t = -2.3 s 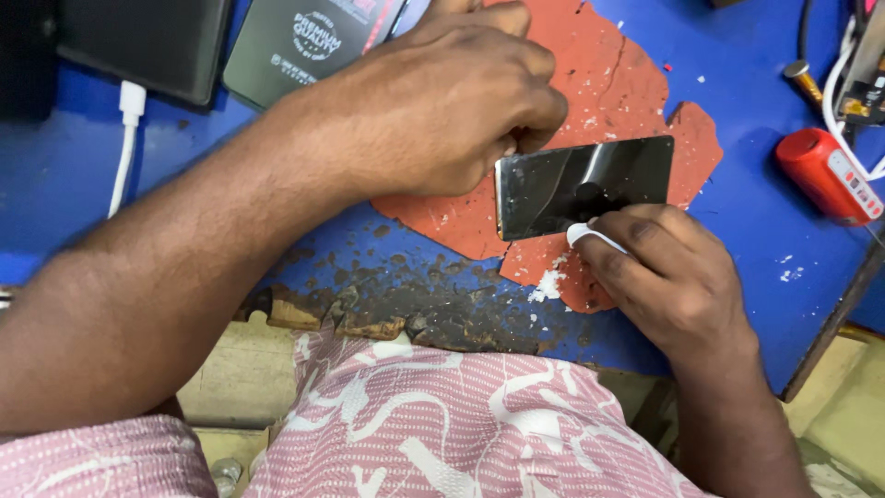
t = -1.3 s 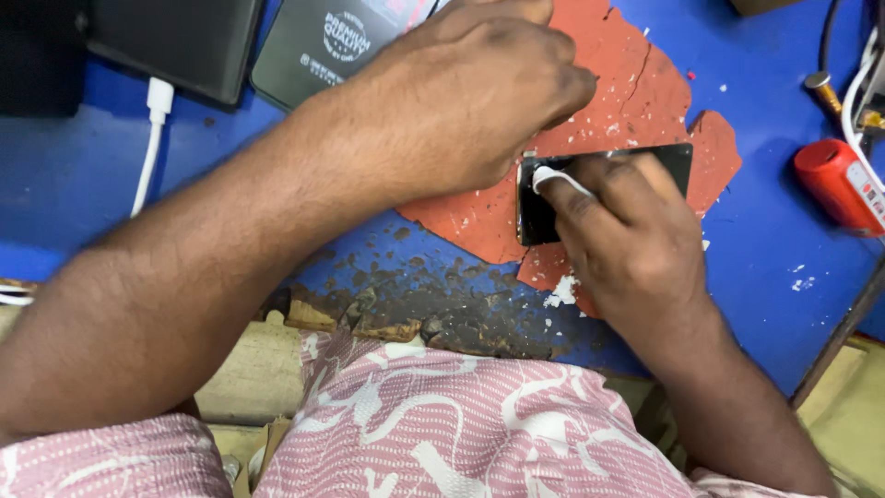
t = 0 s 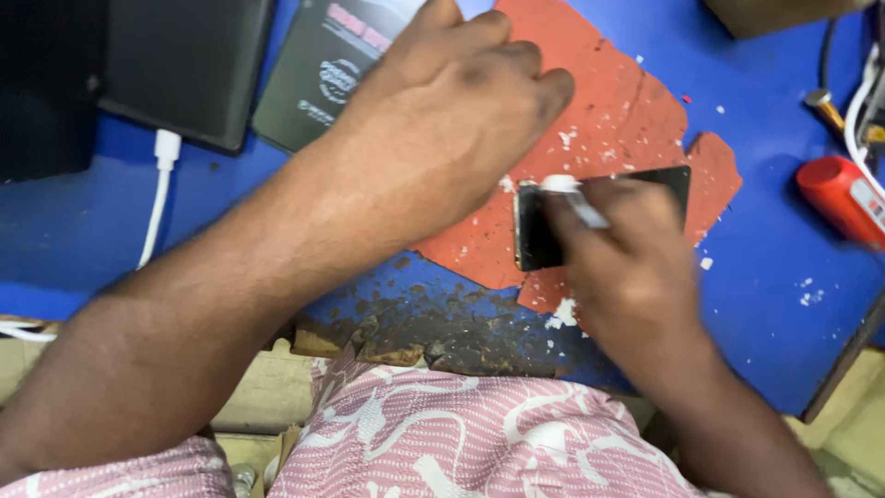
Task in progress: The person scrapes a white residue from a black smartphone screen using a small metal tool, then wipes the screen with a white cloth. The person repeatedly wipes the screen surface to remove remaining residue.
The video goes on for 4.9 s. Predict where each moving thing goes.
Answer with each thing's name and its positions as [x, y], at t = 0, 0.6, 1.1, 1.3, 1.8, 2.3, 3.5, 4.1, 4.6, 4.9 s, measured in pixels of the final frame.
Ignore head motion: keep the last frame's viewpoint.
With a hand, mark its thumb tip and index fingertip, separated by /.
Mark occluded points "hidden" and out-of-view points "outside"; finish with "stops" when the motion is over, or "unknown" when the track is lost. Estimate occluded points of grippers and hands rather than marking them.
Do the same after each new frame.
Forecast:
white cloth: [563, 187] [579, 186] [635, 197] [677, 178] [667, 201] [670, 237] [578, 185] [527, 182] [612, 227] [745, 226]
left hand: [501, 125]/[517, 111] [493, 114]/[504, 110] [490, 115]/[499, 113] [487, 117]/[494, 116] [486, 116]/[490, 119] [484, 116]/[481, 119] [485, 113]/[481, 115] [493, 115]/[496, 108] [482, 114]/[494, 108] [485, 112]/[495, 111]
right hand: [579, 240]/[558, 191] [600, 240]/[585, 202] [653, 225]/[640, 189] [665, 210]/[653, 181] [674, 220]/[661, 190] [665, 268]/[659, 242] [577, 252]/[565, 204] [539, 249]/[526, 195] [607, 272]/[598, 231] [743, 246]/[744, 222]

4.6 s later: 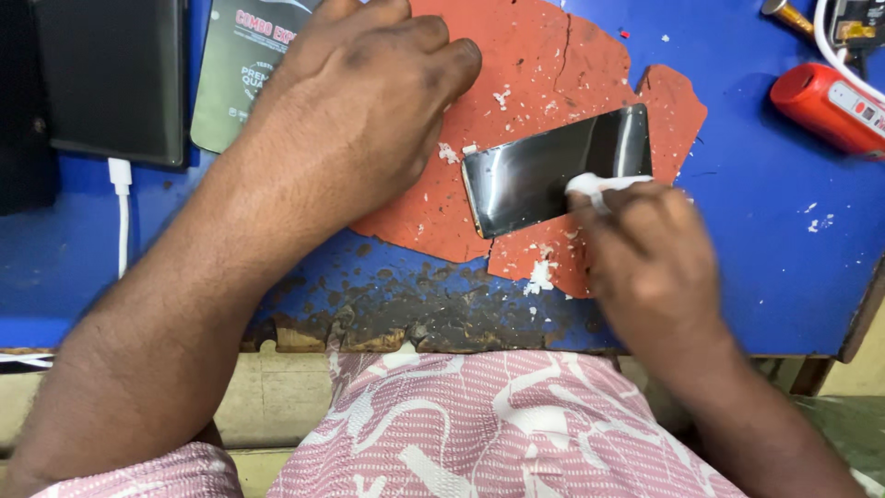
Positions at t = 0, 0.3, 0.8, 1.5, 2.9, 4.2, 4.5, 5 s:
white cloth: [590, 185] [732, 160] [704, 177] [566, 129] [562, 109] outside outside outside
left hand: [427, 94]/[439, 85] [428, 90]/[438, 88] [498, 120]/[533, 85] [552, 91]/[518, 135] [536, 65]/[531, 88] [507, 79]/[486, 62] [503, 79]/[484, 62] [499, 85]/[482, 69]
right hand: [595, 233]/[575, 192] [735, 182]/[729, 156] [726, 183]/[746, 156] [730, 95]/[725, 95] [624, 139]/[683, 82] outside outside outside

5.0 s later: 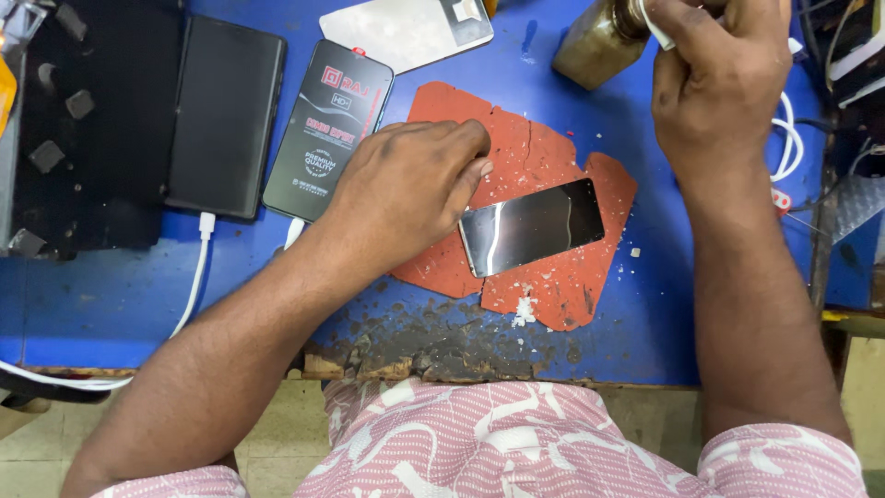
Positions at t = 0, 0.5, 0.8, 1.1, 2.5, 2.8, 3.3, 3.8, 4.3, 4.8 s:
white cloth: [655, 26] [660, 26] [655, 27] [663, 24] [657, 27] [661, 26] [667, 26] [666, 27] [665, 30] [644, 117]
right hand: [692, 58]/[657, 14] [693, 60]/[657, 13] [697, 60]/[661, 13] [701, 61]/[662, 14] [701, 59]/[664, 10] [704, 61]/[665, 11] [705, 64]/[666, 14] [708, 64]/[662, 8] [711, 68]/[665, 21] [663, 154]/[635, 133]

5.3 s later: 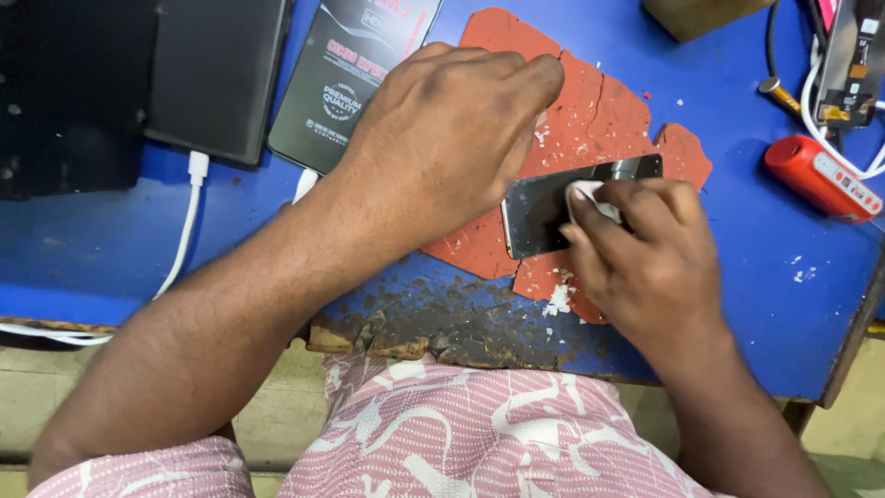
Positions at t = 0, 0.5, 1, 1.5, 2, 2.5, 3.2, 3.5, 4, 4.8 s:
white cloth: [588, 198] [548, 188] [615, 170] [578, 178] [604, 169] [576, 172] [564, 176] [604, 167] [552, 179] [523, 185]
left hand: [518, 119]/[526, 102] [513, 128]/[524, 108] [511, 130]/[528, 102] [510, 136]/[533, 97] [518, 116]/[531, 89] [511, 129]/[531, 97] [504, 137]/[514, 121] [498, 133]/[503, 119] [492, 136]/[506, 114] [499, 139]/[511, 114]
right hand: [556, 235]/[555, 194] [583, 220]/[557, 181] [604, 201]/[580, 170] [603, 207]/[593, 185] [613, 195]/[595, 169] [596, 199]/[578, 174] [592, 205]/[572, 180] [599, 198]/[581, 168] [586, 213]/[564, 182] [564, 218]/[537, 184]

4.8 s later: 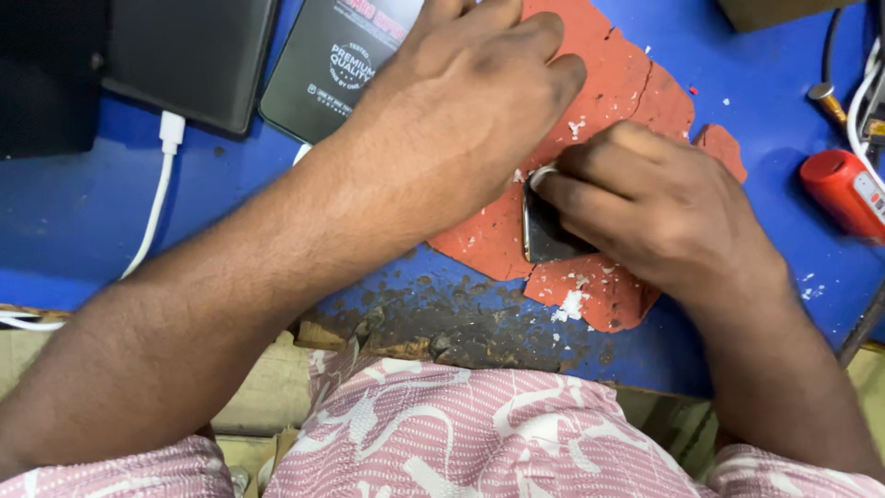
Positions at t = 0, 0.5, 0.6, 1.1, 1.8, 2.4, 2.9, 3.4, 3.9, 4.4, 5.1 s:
white cloth: [541, 177] [549, 212] [543, 196] [545, 222] [564, 223] [546, 235] [541, 219] [542, 233] [540, 213] [562, 230] [546, 232]
left hand: [520, 123]/[538, 96] [524, 114]/[540, 93] [522, 114]/[536, 97] [523, 118]/[535, 98] [513, 114]/[531, 97] [504, 103]/[524, 91] [516, 106]/[529, 94] [524, 111]/[532, 99] [528, 111]/[538, 97] [529, 110]/[536, 95] [535, 111]/[546, 92]
right hand: [580, 216]/[557, 178] [564, 243]/[544, 210] [562, 241]/[542, 205] [557, 246]/[551, 213] [577, 256]/[550, 227] [566, 274]/[548, 251] [555, 257]/[542, 226] [551, 257]/[544, 230] [549, 255]/[540, 224] [567, 252]/[557, 224] [554, 260]/[547, 234]

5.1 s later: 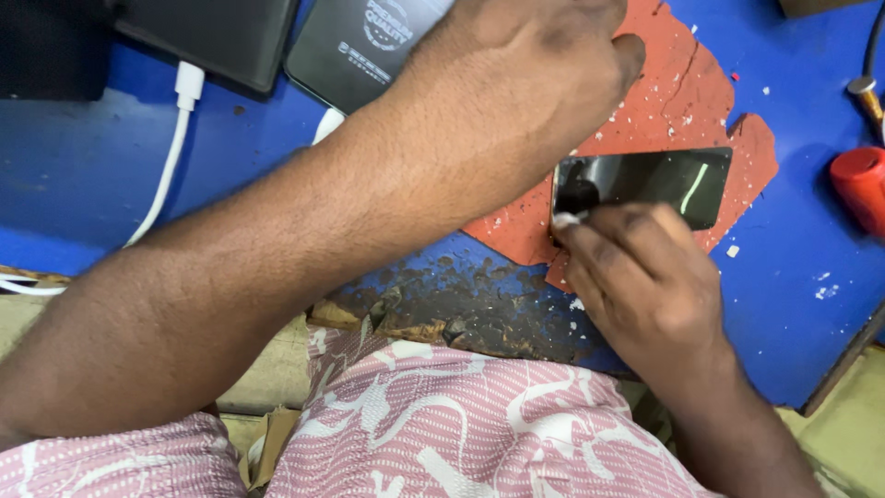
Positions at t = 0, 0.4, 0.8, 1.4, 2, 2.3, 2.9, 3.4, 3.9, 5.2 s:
white cloth: [566, 220] [562, 207] [563, 225] [573, 239] [579, 244] [583, 239] [577, 244] [574, 240] [574, 227] [577, 224]
right hand: [571, 249]/[568, 221] [571, 244]/[569, 215] [570, 245]/[568, 219] [571, 265]/[567, 242] [565, 265]/[562, 241] [577, 253]/[570, 238] [571, 265]/[565, 239] [569, 266]/[563, 238] [569, 260]/[563, 231] [575, 244]/[571, 217]

